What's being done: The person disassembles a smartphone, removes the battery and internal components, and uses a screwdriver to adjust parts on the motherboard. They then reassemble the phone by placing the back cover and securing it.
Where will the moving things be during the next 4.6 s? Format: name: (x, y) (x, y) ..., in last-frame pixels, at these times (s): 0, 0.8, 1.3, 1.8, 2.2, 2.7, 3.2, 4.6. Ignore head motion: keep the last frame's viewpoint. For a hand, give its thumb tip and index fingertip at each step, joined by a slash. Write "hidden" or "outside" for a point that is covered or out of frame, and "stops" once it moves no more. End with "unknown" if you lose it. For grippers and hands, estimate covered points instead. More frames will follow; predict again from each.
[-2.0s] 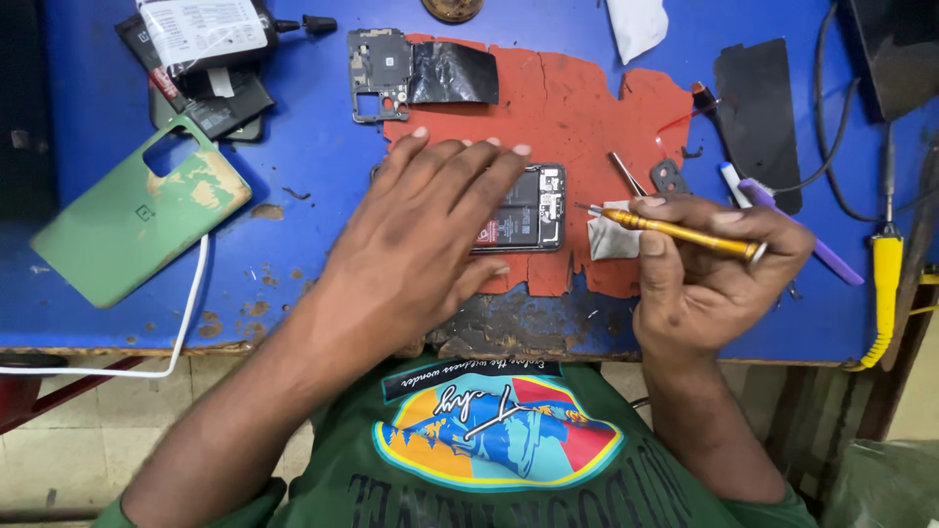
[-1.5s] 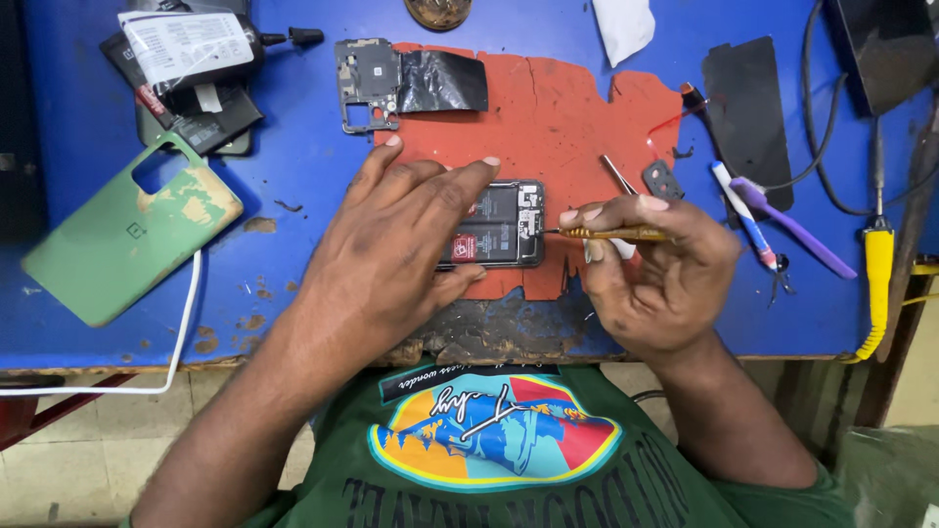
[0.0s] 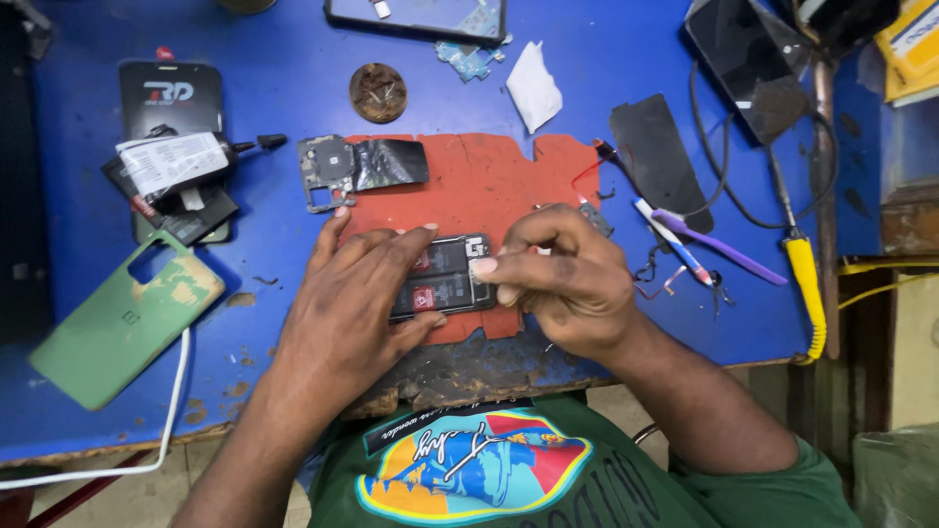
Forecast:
gold precision screwdriver: hidden (489, 275) (499, 270) (505, 270) (511, 270) (520, 257) hidden (490, 253)
left hand: (437, 329)/(430, 227) (433, 325)/(430, 219) (455, 276)/(467, 244) (456, 278)/(471, 250) (480, 294)/(485, 267) (442, 242)/(443, 230) (444, 247)/(447, 233) (441, 253)/(454, 240)
right hand: (500, 279)/(487, 268) (521, 270)/(493, 257) (523, 272)/(502, 255) (533, 272)/(505, 266) (532, 268)/(539, 240) (525, 253)/(522, 221) (518, 289)/(467, 283) (515, 248)/(481, 233)

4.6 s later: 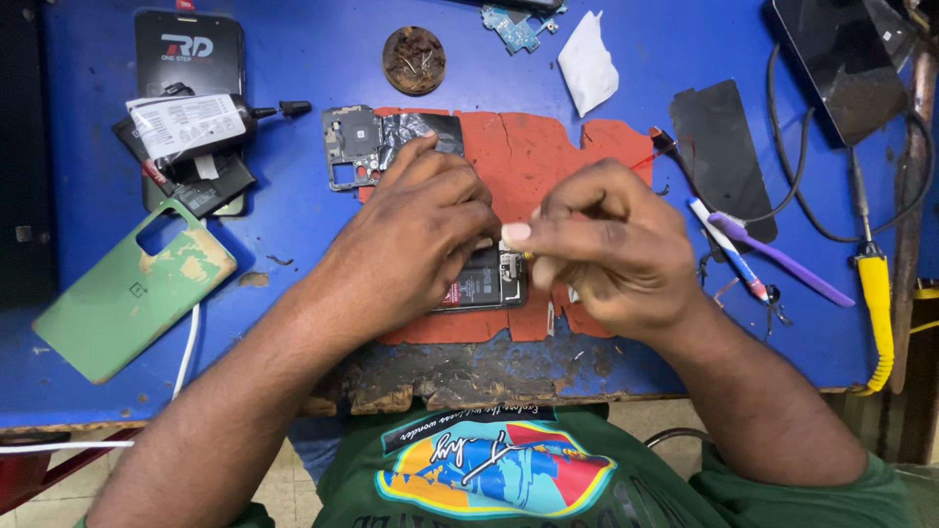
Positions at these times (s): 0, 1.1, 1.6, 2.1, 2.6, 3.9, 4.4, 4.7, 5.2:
gold precision screwdriver: (528, 252) (526, 242) hidden hidden hidden (518, 256) (541, 230) (539, 230) hidden
left hand: (470, 244)/(486, 232) (467, 234)/(474, 221) (456, 253)/(481, 229) (459, 261)/(482, 234) (467, 244)/(484, 231) (484, 276)/(474, 244) (478, 262)/(476, 242) stops
right hand: (555, 246)/(522, 231) (548, 232)/(536, 201) (541, 256)/(500, 254) (545, 270)/(501, 259) (546, 255)/(502, 256) (542, 249)/(527, 231) (578, 223)/(547, 180) (572, 219)/(546, 184) (555, 242)/(519, 229)

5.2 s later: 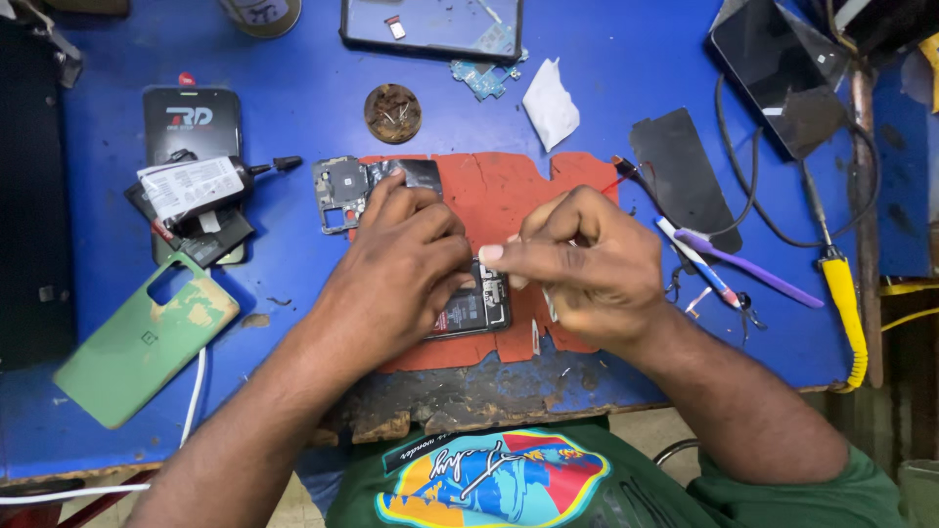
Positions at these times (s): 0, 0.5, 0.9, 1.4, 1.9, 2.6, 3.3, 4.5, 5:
left hand: (467, 286)/(463, 263) (466, 280)/(468, 257) (470, 282)/(475, 249) (472, 282)/(473, 255) (460, 275)/(471, 248) (477, 267)/(468, 250) (471, 280)/(467, 262) (446, 272)/(461, 253) (444, 270)/(462, 251)
right hand: (533, 264)/(493, 252) (538, 263)/(491, 255) (520, 269)/(492, 240) (517, 279)/(494, 248) (530, 265)/(489, 242) (558, 268)/(493, 235) (539, 248)/(528, 230) (506, 267)/(459, 263) (519, 266)/(467, 259)

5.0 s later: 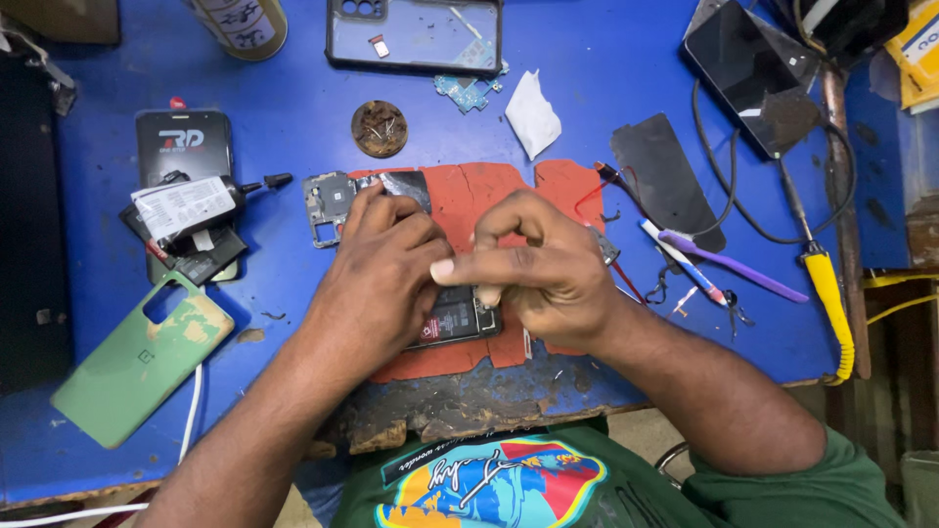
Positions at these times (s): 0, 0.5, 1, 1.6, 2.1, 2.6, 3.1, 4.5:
opened smartphone with exposed battery: (425, 311) (425, 312) (424, 315) (425, 314) (407, 319) (391, 310) (391, 310) (372, 333)
gold precision screwdriver: hidden hidden hidden hidden (477, 274) (543, 200) (540, 195) hidden
left hand: (430, 282)/(446, 262) (431, 283)/(446, 265) (431, 281)/(444, 265) (440, 278)/(446, 264) (459, 293)/(452, 274) (389, 127)/(402, 130) (412, 14)/outside (439, 361)/(406, 272)
right hand: (500, 274)/(448, 268) (502, 281)/(449, 269) (506, 273)/(447, 259) (503, 273)/(449, 257) (504, 260)/(489, 239) (552, 185)/(564, 167) (545, 181)/(552, 162) (487, 280)/(466, 283)

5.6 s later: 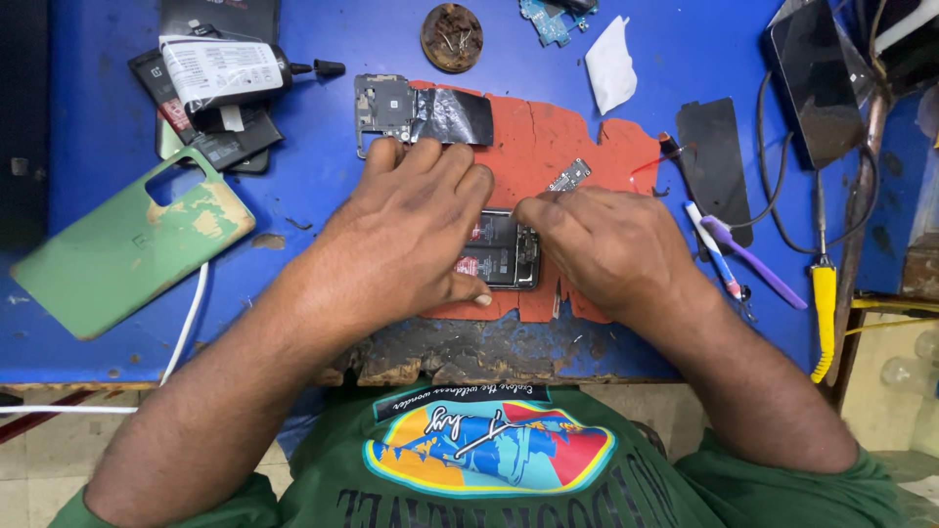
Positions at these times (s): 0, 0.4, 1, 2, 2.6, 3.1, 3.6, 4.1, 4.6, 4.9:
opened smartphone with exposed battery: (448, 248) (447, 249) (483, 260) (600, 235) (585, 233) (586, 249) (601, 246) (599, 252) (598, 254) (605, 250)
gold precision screwdriver: hidden (564, 226) (579, 182) hidden (670, 215) stops
left hand: (477, 307)/(473, 198) (477, 308)/(472, 201) (493, 307)/(498, 208) (515, 211)/(559, 165) (493, 210)/(545, 163) (498, 220)/(546, 178) (495, 222)/(538, 176) stops
right hand: (543, 231)/(533, 212) (535, 231)/(545, 199) (545, 206)/(566, 170) (619, 215)/(643, 192) (626, 215)/(635, 188) (619, 230)/(627, 212) (597, 252)/(605, 223) (587, 261)/(594, 229) (600, 252)/(610, 228) (624, 222)/(651, 206)

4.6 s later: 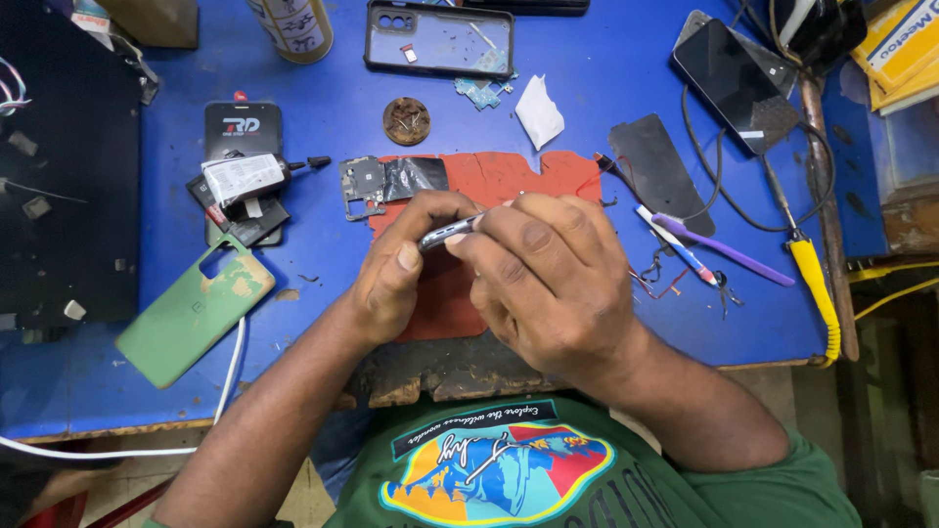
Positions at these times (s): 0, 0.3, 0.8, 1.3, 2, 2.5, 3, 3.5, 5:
opened smartphone with exposed battery: (449, 245) (451, 242) (456, 238) (455, 231) (458, 237) (436, 256) (424, 264) (417, 270) (409, 261)
left hand: (409, 250)/(470, 219) (401, 248)/(468, 218) (405, 245)/(468, 215) (404, 232)/(456, 199) (458, 255)/(451, 232) (437, 273)/(428, 260) (421, 278)/(410, 266) (395, 279)/(388, 251) (398, 246)/(355, 261)
right hand: (488, 254)/(468, 230) (507, 230)/(502, 211) (512, 217)/(517, 208) (529, 212)/(525, 201) (490, 247)/(485, 236) (478, 269)/(472, 260) (462, 279)/(459, 269) (451, 290)/(449, 273) (464, 287)/(459, 267)

